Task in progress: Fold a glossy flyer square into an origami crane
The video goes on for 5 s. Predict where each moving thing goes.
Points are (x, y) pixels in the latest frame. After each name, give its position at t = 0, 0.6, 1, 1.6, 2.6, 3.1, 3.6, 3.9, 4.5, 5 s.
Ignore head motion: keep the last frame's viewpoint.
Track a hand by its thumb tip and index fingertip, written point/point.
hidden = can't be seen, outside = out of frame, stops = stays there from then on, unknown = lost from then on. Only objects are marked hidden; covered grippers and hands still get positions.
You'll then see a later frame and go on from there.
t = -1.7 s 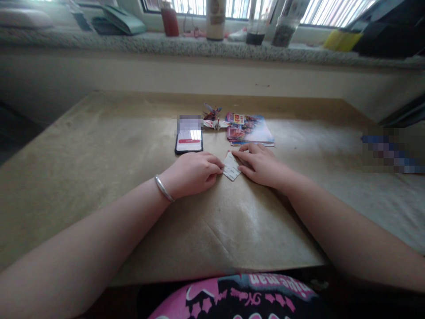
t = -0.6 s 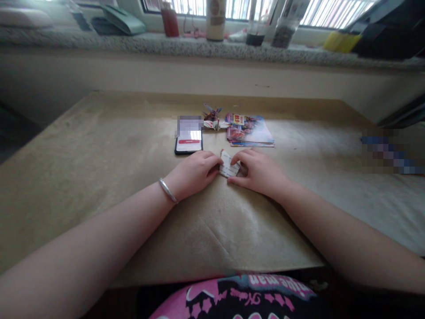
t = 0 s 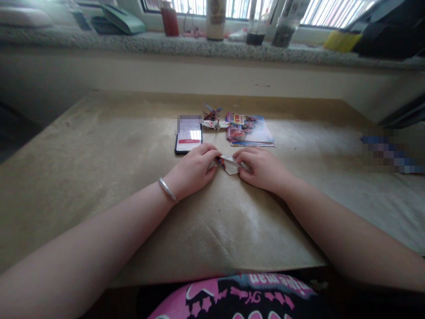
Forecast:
folded white and red flyer paper: (230, 165) (230, 166) (232, 166) (231, 154) (225, 158) (222, 161) (220, 165) (222, 167) (227, 167) (228, 167)
left hand: (214, 166)/(221, 156) (216, 168)/(218, 167) (215, 166)/(219, 158) (220, 159)/(213, 153) (224, 155)/(220, 154) (224, 154)/(226, 150) (229, 155)/(222, 155) (227, 156)/(226, 156) (223, 171)/(227, 162) (223, 172)/(225, 168)
right hand: (242, 170)/(237, 167) (235, 170)/(233, 163) (234, 171)/(230, 160) (238, 157)/(244, 157) (228, 159)/(231, 160) (226, 158)/(230, 159) (224, 158)/(231, 160) (225, 155)/(230, 157) (228, 154)/(233, 158) (224, 157)/(230, 159)

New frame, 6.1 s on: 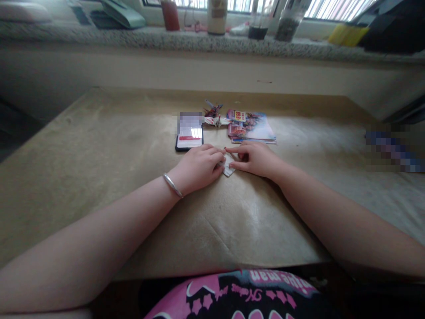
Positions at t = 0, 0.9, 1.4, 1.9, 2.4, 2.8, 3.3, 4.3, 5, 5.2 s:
left hand: (225, 167)/(223, 164) (221, 166)/(227, 163) (214, 172)/(224, 170) (218, 169)/(215, 169) (215, 164)/(217, 161) (218, 169)/(222, 149) (217, 164)/(216, 165) (217, 159)/(220, 162) (214, 161)/(217, 164) (209, 161)/(214, 164)
right hand: (229, 166)/(226, 151) (230, 164)/(231, 156) (235, 163)/(231, 157) (232, 167)/(232, 158) (232, 168)/(235, 162) (231, 169)/(237, 166) (233, 165)/(236, 165) (231, 161)/(224, 163) (237, 161)/(230, 164) (240, 161)/(234, 165)

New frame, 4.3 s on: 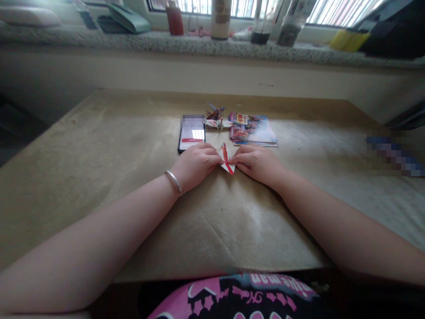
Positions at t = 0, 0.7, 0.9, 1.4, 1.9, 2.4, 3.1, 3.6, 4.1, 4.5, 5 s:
left hand: (220, 162)/(224, 165) (218, 163)/(220, 166) (213, 163)/(218, 166) (218, 167)/(221, 167) (223, 168)/(226, 163) (222, 168)/(220, 162) (222, 174)/(222, 165) (220, 162)/(226, 159) (220, 163)/(226, 167) (215, 167)/(225, 169) (218, 170)/(228, 168)
right hand: (234, 163)/(228, 165) (240, 163)/(233, 166) (244, 163)/(237, 168) (239, 158)/(237, 160) (234, 174)/(228, 160) (232, 174)/(227, 160) (233, 174)/(229, 164) (235, 169)/(234, 164) (243, 166)/(236, 166) (240, 171)/(233, 168) (239, 164)/(233, 159)

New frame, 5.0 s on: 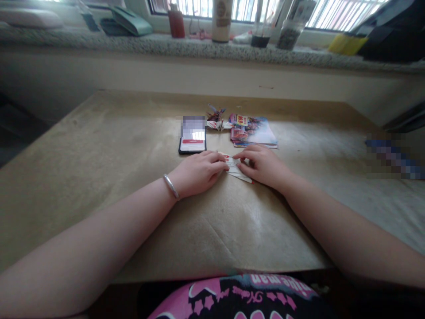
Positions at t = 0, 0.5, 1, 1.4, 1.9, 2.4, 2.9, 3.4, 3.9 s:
left hand: (219, 172)/(228, 170) (224, 169)/(222, 169) (224, 171)/(223, 166) (222, 170)/(224, 165) (223, 169)/(226, 158) (223, 171)/(225, 146) (220, 171)/(221, 169) (221, 163)/(225, 165) (224, 165)/(226, 167)
right hand: (239, 165)/(234, 161) (236, 168)/(239, 169) (234, 168)/(233, 159) (235, 166)/(232, 160) (231, 169)/(231, 157) (232, 168)/(237, 164) (234, 169)/(237, 170) (234, 164)/(231, 166) (236, 166)/(230, 168)

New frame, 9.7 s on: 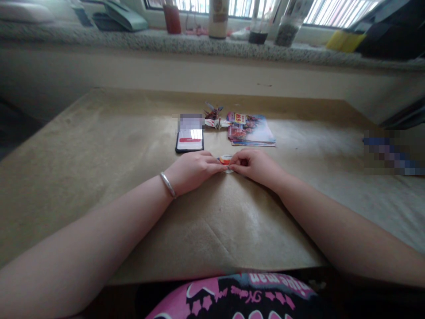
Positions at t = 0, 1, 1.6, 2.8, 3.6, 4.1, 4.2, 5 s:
left hand: (217, 170)/(227, 169) (220, 170)/(224, 168) (219, 171)/(225, 169) (221, 172)/(223, 171) (213, 168)/(222, 173) (210, 167)/(218, 174) (209, 168)/(217, 174) (213, 168)/(220, 168)
right hand: (231, 167)/(231, 169) (232, 167)/(229, 169) (232, 166)/(234, 169) (233, 166)/(230, 168) (242, 168)/(234, 170) (247, 168)/(238, 172) stops

